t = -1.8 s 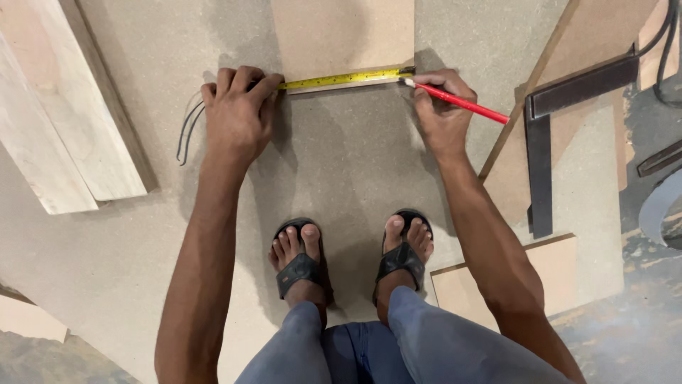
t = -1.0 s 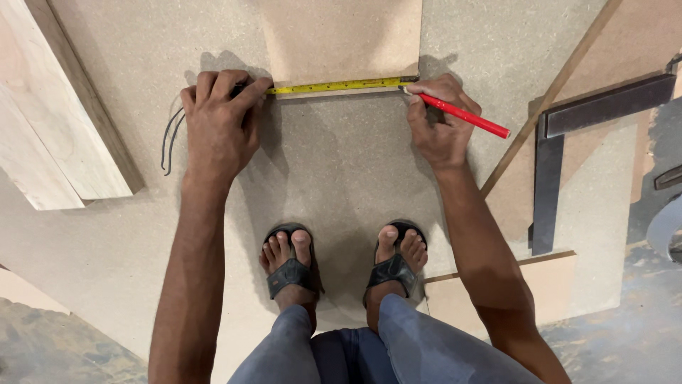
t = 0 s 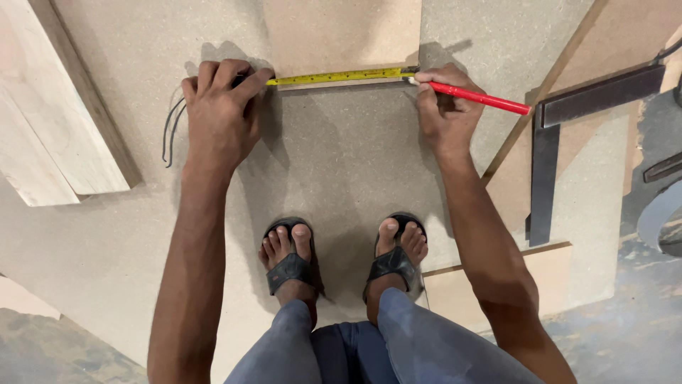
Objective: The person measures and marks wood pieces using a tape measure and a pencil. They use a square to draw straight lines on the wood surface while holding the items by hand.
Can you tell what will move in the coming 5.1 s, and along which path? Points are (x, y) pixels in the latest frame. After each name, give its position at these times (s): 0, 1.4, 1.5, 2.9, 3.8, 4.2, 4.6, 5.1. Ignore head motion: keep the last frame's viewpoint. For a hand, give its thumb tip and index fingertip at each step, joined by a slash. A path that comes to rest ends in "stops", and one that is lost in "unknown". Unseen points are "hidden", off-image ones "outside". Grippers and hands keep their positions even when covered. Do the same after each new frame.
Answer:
yellow and black tape measure: (240, 81) (236, 84) (236, 83) outside outside stops
red pencil: (469, 95) (375, 106) (376, 102) outside outside stops
left hand: (257, 93)/(267, 77) (255, 91)/(265, 77) (255, 90)/(265, 77) outside outside stops
right hand: (423, 80)/(425, 74) (345, 93)/(337, 87) (344, 94)/(334, 91) outside outside outside outside outside

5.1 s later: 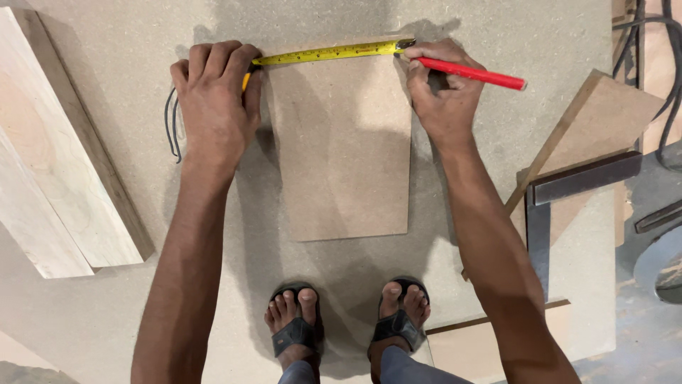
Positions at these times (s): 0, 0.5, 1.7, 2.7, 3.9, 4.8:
yellow and black tape measure: (231, 68) (229, 70) (216, 73) (221, 64) (220, 63) (213, 141)
red pencil: (461, 70) (446, 79) (368, 79) (373, 75) (368, 73) (408, 209)
left hand: (255, 75)/(253, 58) (251, 74)/(248, 57) (249, 71)/(241, 53) (251, 67)/(244, 47) (250, 65)/(245, 47) (242, 142)/(213, 119)
right hand: (418, 63)/(414, 56) (393, 70)/(393, 64) (332, 72)/(323, 62) (335, 70)/(324, 56) (333, 64)/(321, 51) (393, 187)/(387, 171)

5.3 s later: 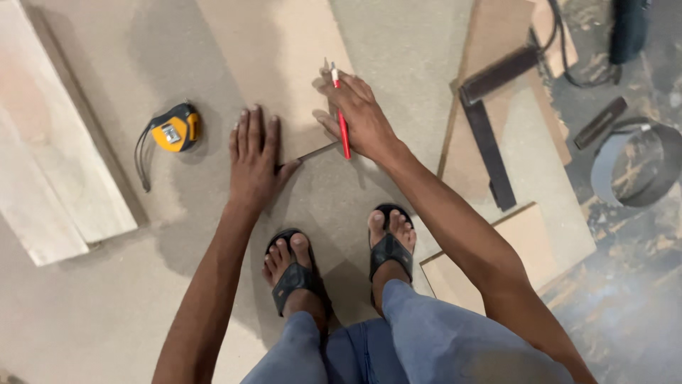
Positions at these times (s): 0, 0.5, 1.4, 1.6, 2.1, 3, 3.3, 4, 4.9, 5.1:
red pencil: (340, 111) (511, 198) (478, 173) (477, 168) (347, 116) (388, 145) (388, 142) (392, 144) (386, 140) (385, 140)
wide light MDF board: (286, 62) (283, 48) stops
dark metal try square: (472, 96) (484, 116) (522, 178) stops
long brown MDF strip: (485, 87) (485, 87) (489, 96) (472, 91) (292, 34) (291, 47) (291, 48) (296, 58) stops
left hand: (299, 164)/(274, 117) (311, 158)/(285, 115) (296, 154)/(264, 108) (292, 150)/(259, 103) (286, 78)/(255, 31) (278, 44)/(266, 10) stops
right hand: (320, 120)/(322, 88) (494, 179)/(516, 176) (437, 170)/(499, 155) (436, 165)/(490, 138) (310, 132)/(354, 77) (368, 135)/(368, 119) (368, 132)/(369, 118) (369, 135)/(370, 124) (366, 130)/(364, 118) (366, 129)/(365, 119)

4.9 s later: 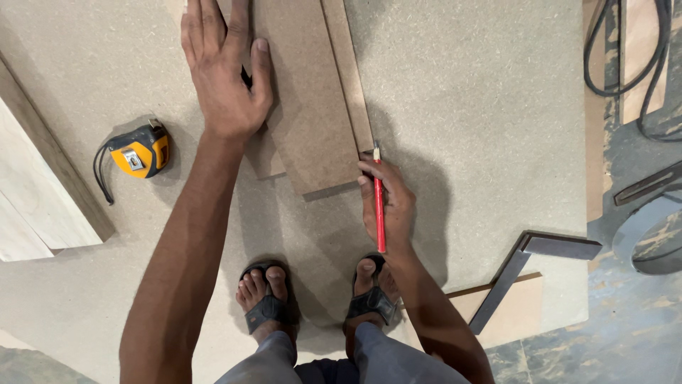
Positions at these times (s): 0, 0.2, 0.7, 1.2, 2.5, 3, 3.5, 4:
red pencil: (379, 197) (378, 197) (380, 196) (379, 198) (388, 152) (388, 181) (349, 16) outside
long brown MDF strip: (290, 48) (288, 46) (290, 45) (290, 44) (285, 40) (283, 38) (281, 35) (272, 31)
left hand: (260, 43)/outside (258, 45)/outside (260, 43)/outside (259, 43)/outside (332, 112)/outside (333, 111)/outside (335, 112)/outside (330, 117)/outside
right hand: (359, 177)/(360, 162) (359, 177)/(361, 162) (359, 177)/(360, 164) (360, 176)/(361, 163) (373, 142)/(367, 124) (380, 176)/(374, 154) (340, 9)/outside outside

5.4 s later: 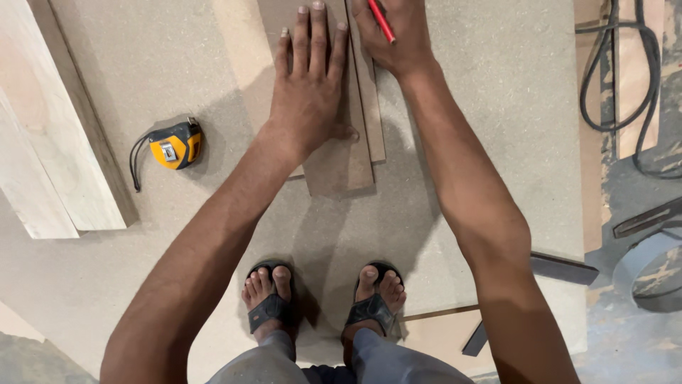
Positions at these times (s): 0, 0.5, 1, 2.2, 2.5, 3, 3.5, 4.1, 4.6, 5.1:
red pencil: (372, 6) (396, 69) (433, 208) (355, 211) (364, 198) (358, 201) (360, 199) (368, 203) (371, 200) (373, 195)
long brown MDF strip: (313, 66) (324, 68) (328, 74) (268, 107) (275, 109) (277, 111) (279, 111) (286, 114) stops
left hand: (353, 137)/(340, 25) (364, 131)/(349, 18) (363, 127)/(352, 30) (278, 115)/(215, 73) (280, 110)/(217, 67) (278, 103)/(213, 68) (279, 101)/(215, 67) (278, 101)/(226, 68) (280, 101)/(232, 71) (280, 100)/(230, 75)
right hand: outside/(359, 5) (388, 59)/(383, 57) (414, 205)/(417, 181) (308, 229)/(338, 199) (337, 220)/(345, 200) (341, 215)/(339, 201) (339, 213)/(340, 199) (341, 211)/(348, 204) (343, 206)/(350, 199) (344, 204)/(351, 196)

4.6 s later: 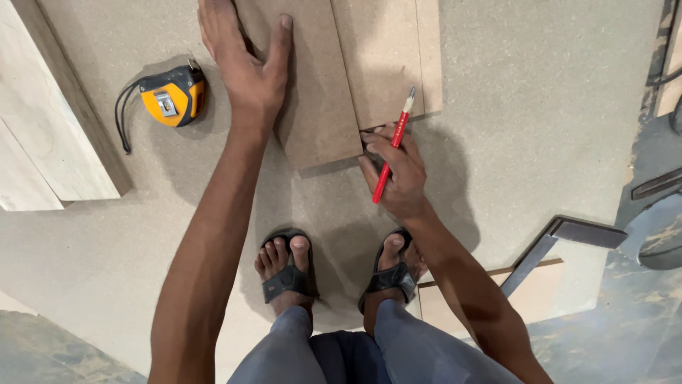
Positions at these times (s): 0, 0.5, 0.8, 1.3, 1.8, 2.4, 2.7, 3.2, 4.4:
red pencil: (394, 146) (397, 140) (397, 138) (393, 128) (393, 125) (391, 123) (390, 121) (413, 109) (391, 127)
long brown MDF strip: (296, 43) (296, 40) (297, 39) (289, 27) (288, 28) (289, 27) (289, 25) (288, 11) outside
left hand: (287, 24)/outside (287, 22)/outside (288, 23)/outside (287, 19)/outside (289, 23)/outside (289, 22)/outside (288, 20)/outside (321, 53)/outside (337, 71)/outside
right hand: (360, 155)/(372, 144) (361, 152)/(372, 140) (359, 150)/(372, 136) (358, 145)/(367, 127) (356, 145)/(366, 123) (358, 145)/(365, 122) (357, 145)/(365, 119) (406, 117)/(401, 85) (384, 121)/(374, 98)

